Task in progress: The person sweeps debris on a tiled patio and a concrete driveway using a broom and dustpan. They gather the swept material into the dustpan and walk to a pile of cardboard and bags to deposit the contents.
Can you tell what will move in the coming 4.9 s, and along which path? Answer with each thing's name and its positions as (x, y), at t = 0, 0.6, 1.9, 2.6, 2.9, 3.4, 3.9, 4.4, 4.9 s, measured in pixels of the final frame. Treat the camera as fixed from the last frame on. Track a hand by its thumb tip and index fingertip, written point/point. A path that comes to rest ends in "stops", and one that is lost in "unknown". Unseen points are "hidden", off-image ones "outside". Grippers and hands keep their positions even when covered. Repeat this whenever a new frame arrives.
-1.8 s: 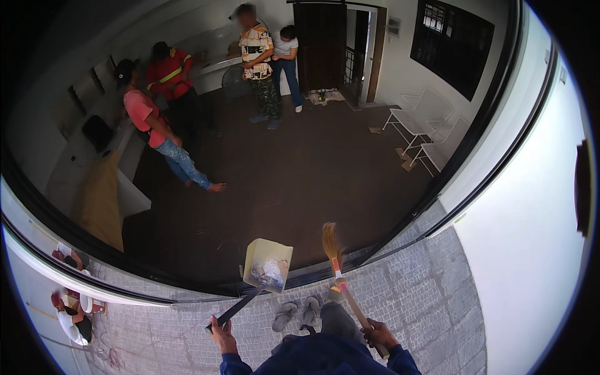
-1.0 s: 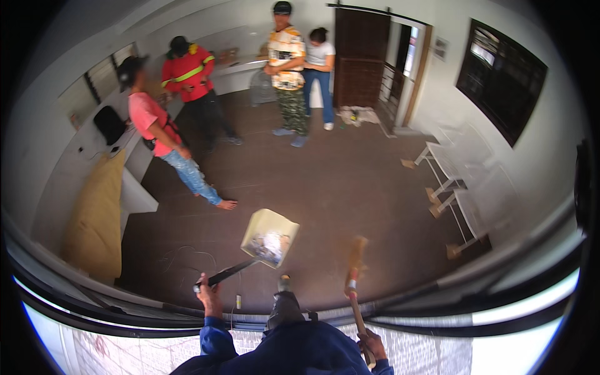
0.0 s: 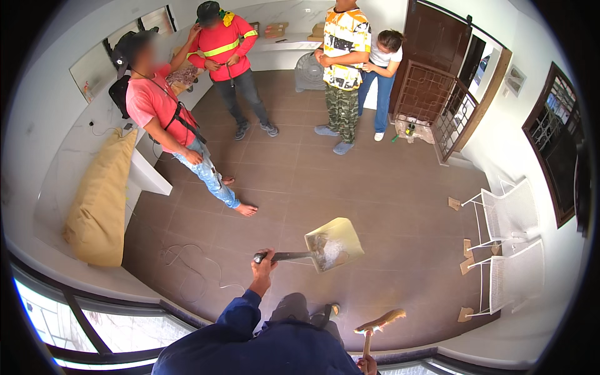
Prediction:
pale yellow dustpan with long black handle: (330, 247) (333, 231) (304, 266) (316, 257) (322, 253) (338, 275) (319, 295) (325, 313) (323, 326)
straw broom with wooden handle: (369, 332) (356, 319) (315, 334) (308, 327) (303, 327) (300, 332) (257, 343) (280, 364) (295, 357)
left hand: (272, 251)/(269, 252) (294, 224)/(291, 226) (271, 244)/(268, 247) (296, 237)/(293, 241) (310, 236)/(305, 239) (304, 221)/(304, 221) (307, 234)/(307, 231) (324, 275)/(322, 272) (322, 303)/(319, 300)
right hand: (363, 354)/(363, 354) (341, 339)/(342, 342) (297, 342)/(296, 343) (296, 331)/(294, 331) (295, 332)/(292, 332) (249, 336)/(256, 338) (201, 324)/(209, 336) (231, 358)/(237, 360) (248, 363)/(253, 363)

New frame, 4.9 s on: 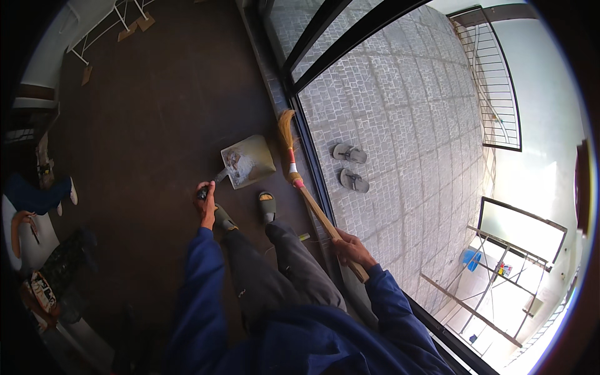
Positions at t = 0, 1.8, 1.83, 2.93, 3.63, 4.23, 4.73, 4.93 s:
pale yellow dustpan with long black handle: (243, 162) (77, 133) (75, 130) (35, 89) hidden hidden hidden hidden
straw broom with wooden handle: (299, 184) (170, 101) (170, 98) (61, 56) (47, 64) hidden hidden hidden
left hand: (211, 183)/(210, 187) (77, 198)/(80, 200) (75, 191)/(77, 194) (31, 122)/(31, 124) unknown
right hand: (336, 242)/(333, 230) (210, 110)/(217, 114) (206, 103)/(215, 104) (75, 31)/(76, 34) (55, 46)/(57, 46) unknown

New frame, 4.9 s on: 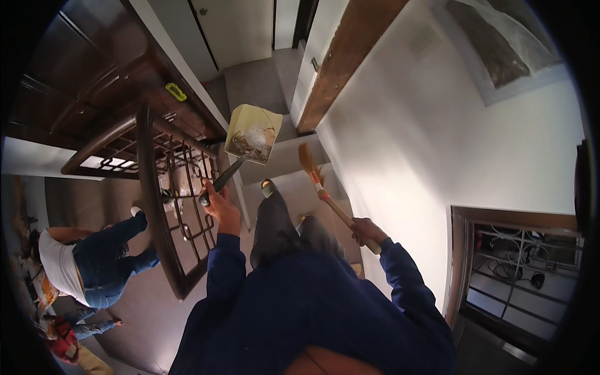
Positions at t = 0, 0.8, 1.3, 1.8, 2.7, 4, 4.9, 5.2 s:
pale yellow dustpan with long black handle: (251, 140) (254, 68) (255, 58) (286, 36) (365, 14) outside outside outside
straw broom with wooden handle: (324, 196) (274, 84) (292, 39) (342, 31) (383, 29) outside outside outside
left hand: (204, 182)/(209, 187) (215, 93)/(216, 95) (219, 75)/(217, 75) (249, 39)/(244, 37) (341, 7)/(339, 8) outside outside outside
right hand: (351, 227)/(349, 224) (278, 106)/(278, 108) (275, 61)/(277, 62) (319, 34)/(321, 36) (373, 34)/(374, 36) outside outside outside

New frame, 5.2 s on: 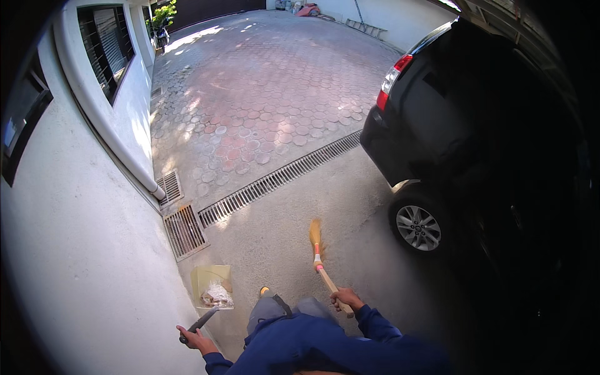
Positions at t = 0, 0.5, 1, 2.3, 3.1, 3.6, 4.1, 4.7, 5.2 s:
pale yellow dustpan with long black handle: (213, 292) (225, 165) (274, 139) (399, 317) (453, 374) outside outside outside outside
straw broom with wooden handle: (320, 268) (307, 195) (295, 189) (321, 343) outside outside outside hidden outside
left hand: (174, 323)/(180, 325) (177, 182)/(171, 168) (240, 129)/(246, 118) (414, 264)/(426, 258) (473, 336)/(485, 334) (494, 358)/(501, 360) outside/(502, 372) unknown
right hand: (330, 296)/(329, 295) (294, 210)/(296, 213) (260, 199)/(262, 205) (292, 327)/(292, 324) outside outside outside unknown

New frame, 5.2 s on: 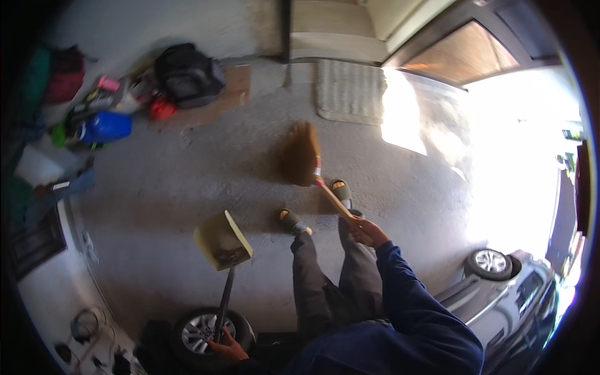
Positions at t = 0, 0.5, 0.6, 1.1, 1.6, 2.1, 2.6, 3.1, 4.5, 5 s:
pale yellow dustpan with long black handle: (225, 245) (256, 221) (272, 213) (381, 203) (415, 190) (433, 163) (476, 153) (490, 148) (465, 204) (466, 220)
straw broom with wooden handle: (320, 182) (412, 218) (408, 221) (452, 215) (481, 199) (461, 197) (496, 198) (503, 190) (501, 185) (474, 153)
left hand: (223, 333)/(205, 339) (205, 314)/(209, 321) (213, 307)/(220, 316) (325, 310)/(350, 325) (360, 269)/(399, 271) (405, 224)/(449, 222) (495, 198)/(520, 192) (508, 155)/(501, 152) (475, 270)/(465, 277) (485, 273)/(481, 286)
right hand: (353, 217)/(350, 220) (408, 272)/(404, 265) (411, 273)/(405, 265) (449, 243)/(446, 241) (473, 236)/(469, 231) (462, 221)/(459, 221) (493, 215)/(491, 216) (503, 216)/(498, 213) (514, 208)/(508, 204) (479, 167)/(478, 169)

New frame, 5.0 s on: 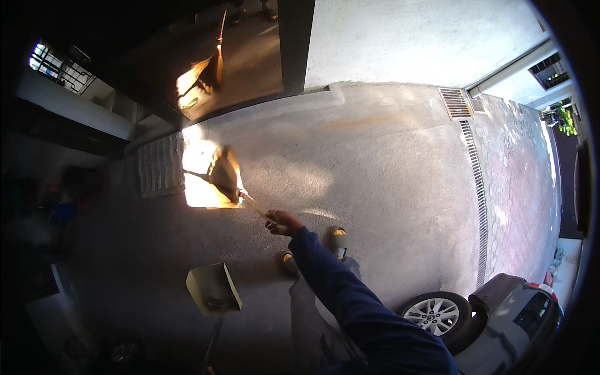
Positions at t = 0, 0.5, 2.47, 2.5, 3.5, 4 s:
pale yellow dustpan with long black handle: (215, 293) (222, 250) (267, 244) (271, 242) (371, 203) (400, 180)
straw broom with wooden handle: (244, 194) (330, 172) (429, 207) (430, 208) (451, 222) (442, 268)
left hand: (211, 369)/outside (219, 344)/(196, 353) (196, 331)/(202, 333) (200, 333)/(207, 335) (313, 249)/(304, 253) (355, 177)/(343, 178)
right hand: (268, 214)/(267, 216) (367, 221)/(361, 215) (428, 243)/(424, 237) (430, 249)/(427, 243) (453, 255)/(450, 249) (448, 324)/(442, 320)

